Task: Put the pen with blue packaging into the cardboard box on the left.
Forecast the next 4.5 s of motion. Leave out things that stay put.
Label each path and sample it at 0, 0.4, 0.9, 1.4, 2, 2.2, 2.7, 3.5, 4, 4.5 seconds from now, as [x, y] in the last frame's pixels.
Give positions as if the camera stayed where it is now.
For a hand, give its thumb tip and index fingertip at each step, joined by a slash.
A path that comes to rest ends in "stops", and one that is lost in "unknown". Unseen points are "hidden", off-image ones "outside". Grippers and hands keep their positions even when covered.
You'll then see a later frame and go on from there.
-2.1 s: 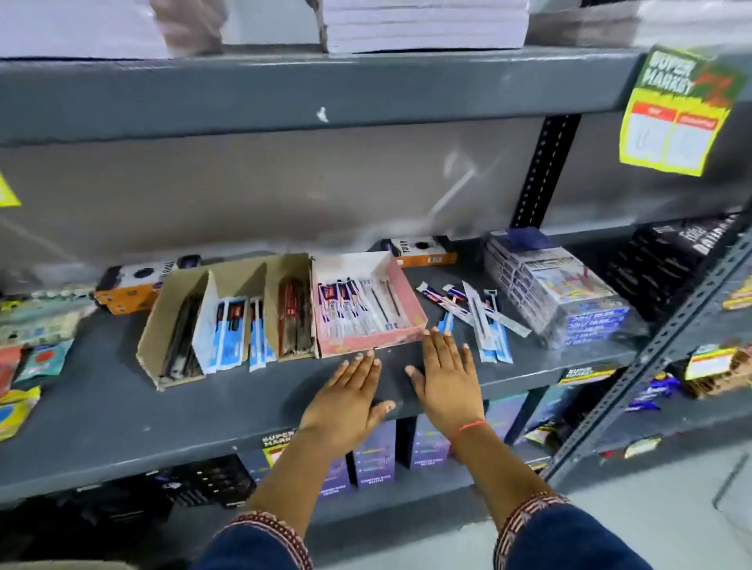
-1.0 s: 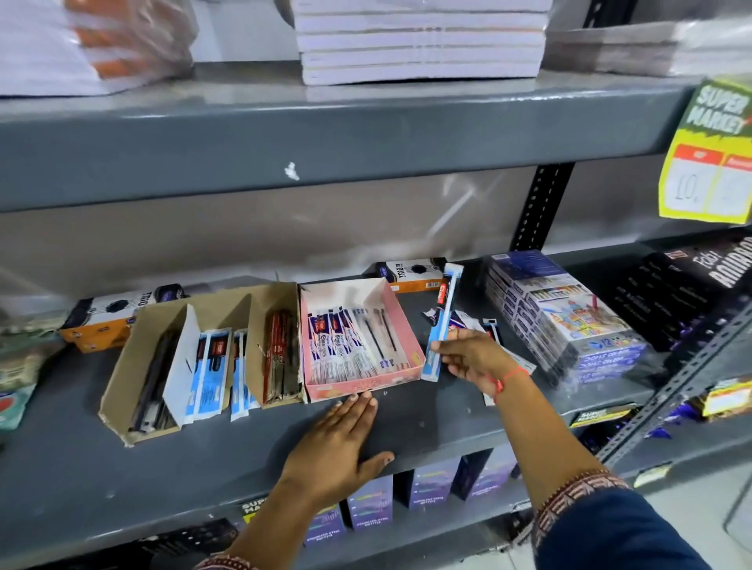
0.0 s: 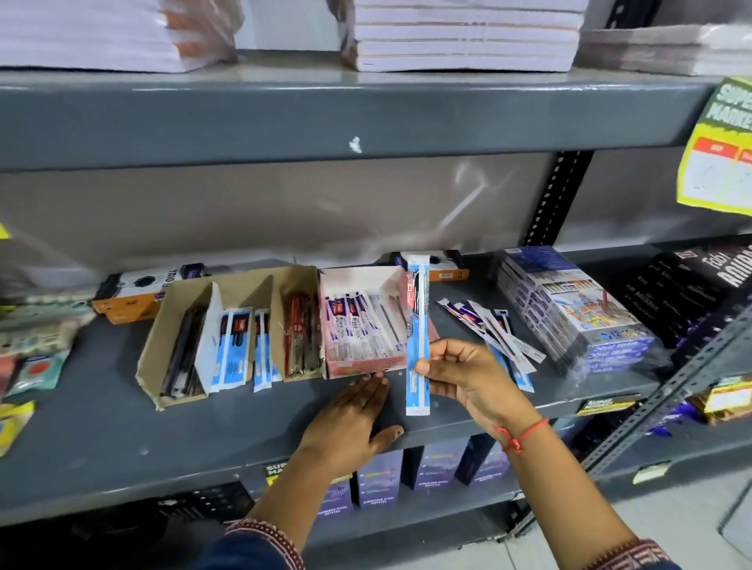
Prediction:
pen in blue packaging: [417, 335] [264, 339] [236, 348] [243, 357] hidden hidden hidden hidden hidden hidden
pen in blue packaging: [494, 357] [494, 357] [494, 357] [494, 357] [494, 357] [494, 357] [494, 357] [480, 310] [480, 287] [461, 305]
left hand: [404, 423]/[387, 368] [282, 424]/[268, 410] [198, 445]/[193, 427] [200, 444]/[195, 423] [351, 420]/[337, 412] [397, 434]/[386, 380] [405, 409]/[394, 369] [406, 410]/[394, 367] [408, 423]/[396, 370] [407, 426]/[396, 369]
right hand: [413, 368]/[416, 361] [282, 363]/[278, 340] [246, 325]/[249, 327] [251, 322]/[253, 327] [397, 302]/[399, 281] [458, 333]/[460, 322] [485, 361]/[486, 351] [493, 327]/[492, 321] [467, 315]/[478, 310] [449, 337]/[457, 332]

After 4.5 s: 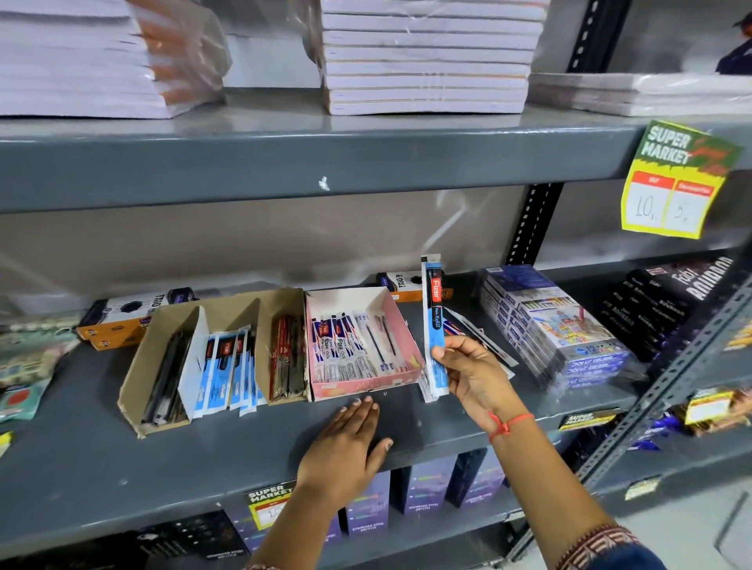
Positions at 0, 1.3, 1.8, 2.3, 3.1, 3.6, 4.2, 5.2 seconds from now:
pen in blue packaging: [435, 326] [201, 381] [200, 379] hidden hidden hidden hidden hidden
pen in blue packaging: [490, 373] [490, 373] [490, 373] [490, 373] [489, 384] [507, 301] [409, 346] [224, 363]
left hand: [387, 447]/[380, 389] [180, 455]/[190, 451] [185, 462]/[191, 455] [307, 444]/[295, 439] [374, 434]/[365, 393] [376, 433]/[366, 390] [378, 439]/[368, 392] [215, 452]/[213, 425]
right hand: [428, 357]/[435, 352] [219, 356]/[226, 353] [236, 339]/[231, 340] [372, 327]/[367, 313] [496, 374]/[509, 360] [489, 323]/[498, 323] [403, 378]/[407, 374] [242, 378]/[224, 380]

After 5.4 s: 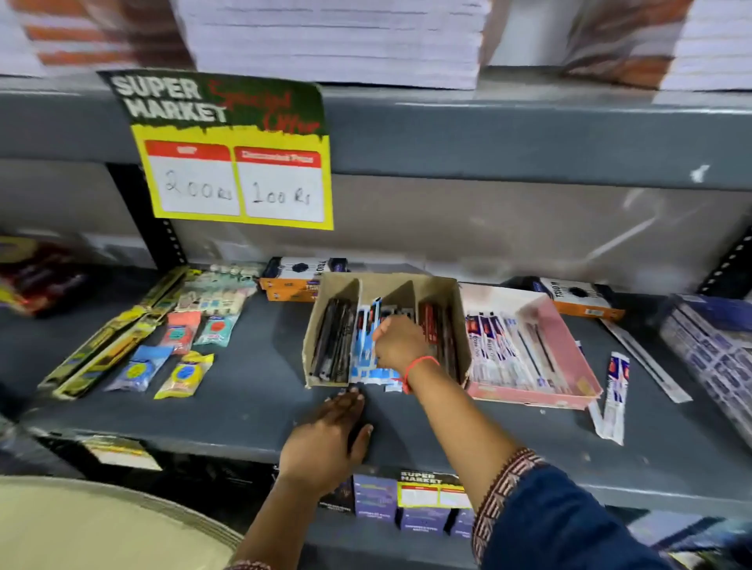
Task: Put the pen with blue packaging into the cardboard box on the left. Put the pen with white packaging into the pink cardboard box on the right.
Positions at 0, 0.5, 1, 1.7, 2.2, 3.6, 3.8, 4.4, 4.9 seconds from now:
pen in white packaging: [615, 397] [615, 397] [615, 397] [623, 395] [630, 394] [501, 339] [492, 347] hidden hidden
left hand: [368, 434]/[363, 428] [366, 434]/[361, 421] [372, 435]/[362, 432] [558, 461]/[549, 413] [561, 459]/[549, 404] [530, 447]/[508, 416] [521, 436]/[500, 446] [533, 455]/[512, 402] [551, 460]/[536, 408]
right hand: [383, 341]/[375, 342] [383, 341]/[382, 341] [496, 338]/[477, 329] [638, 412]/[642, 405] [632, 418]/[658, 422] [515, 357]/[510, 343] [493, 350]/[498, 344] [630, 345]/[612, 332] [615, 415]/[608, 416]

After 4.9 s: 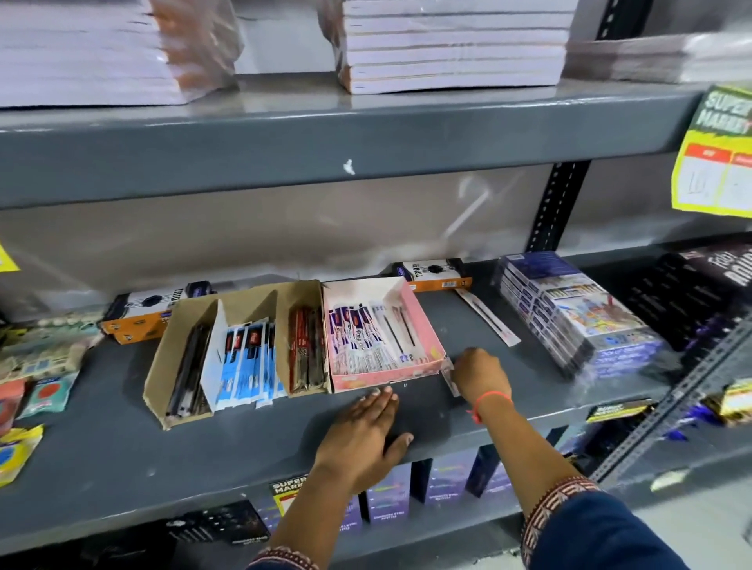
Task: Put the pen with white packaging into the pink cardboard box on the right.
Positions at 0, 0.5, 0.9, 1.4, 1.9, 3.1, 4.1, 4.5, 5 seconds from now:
pen in white packaging: [449, 371] [476, 318] [458, 314] [372, 331] hidden hidden hidden hidden hidden
pen in white packaging: [488, 316] [488, 316] [488, 316] [488, 316] [488, 316] [470, 318] [432, 317] [351, 327] [348, 339]
left hand: [409, 427]/[396, 384] [407, 426]/[397, 382] [406, 426]/[397, 384] [372, 431]/[370, 388] [374, 427]/[370, 387] [418, 422]/[405, 379] [380, 418]/[372, 432] [326, 418]/[332, 437] [329, 425]/[332, 428]
right hand: [462, 371]/[460, 373] [474, 356]/[483, 352] [460, 352]/[469, 347] [383, 346]/[380, 339] [400, 341]/[389, 339] [495, 341]/[492, 344] [441, 342]/[436, 337] [370, 343]/[359, 331] [363, 347]/[353, 346]

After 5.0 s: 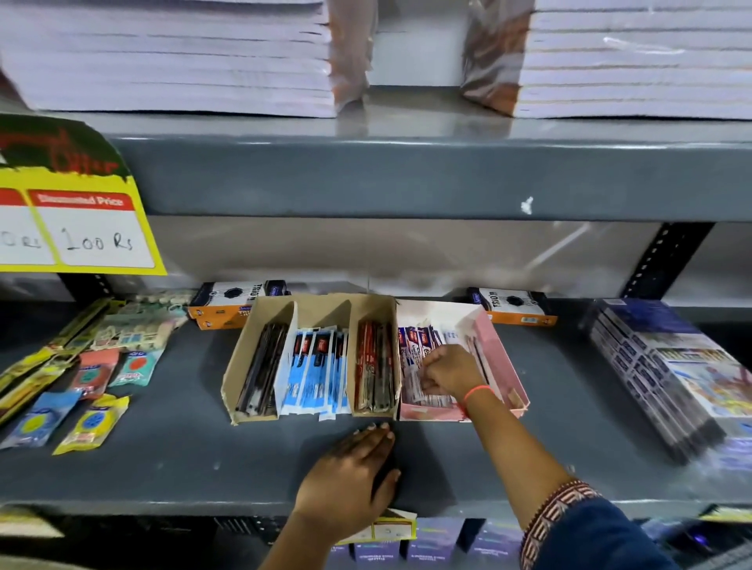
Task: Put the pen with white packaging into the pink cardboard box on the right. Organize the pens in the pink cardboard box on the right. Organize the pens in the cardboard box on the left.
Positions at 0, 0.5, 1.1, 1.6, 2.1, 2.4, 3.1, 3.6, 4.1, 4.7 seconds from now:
left hand: [395, 457]/[393, 457] [395, 456]/[396, 459] [394, 455]/[395, 458] [396, 457]/[394, 453] [396, 456]/[394, 456] [397, 458]/[394, 454] [396, 456]/[394, 454] [396, 457]/[394, 452] [395, 455]/[395, 453] [351, 458]/[348, 462]
right hand: [434, 375]/[425, 374] [469, 371]/[473, 359] [470, 372]/[468, 376] [474, 362]/[474, 361] [482, 367]/[480, 356] [483, 366]/[480, 358] [412, 387]/[417, 356] [413, 382]/[413, 357] [413, 376]/[423, 350] [372, 339]/[388, 306]

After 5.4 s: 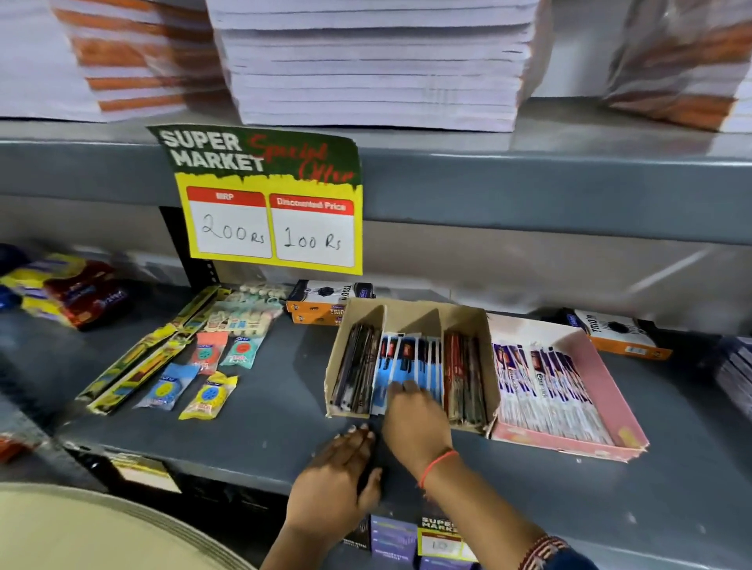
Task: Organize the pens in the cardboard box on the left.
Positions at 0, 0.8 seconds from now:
right hand: [401, 406]/[396, 389] [400, 402]/[403, 365]

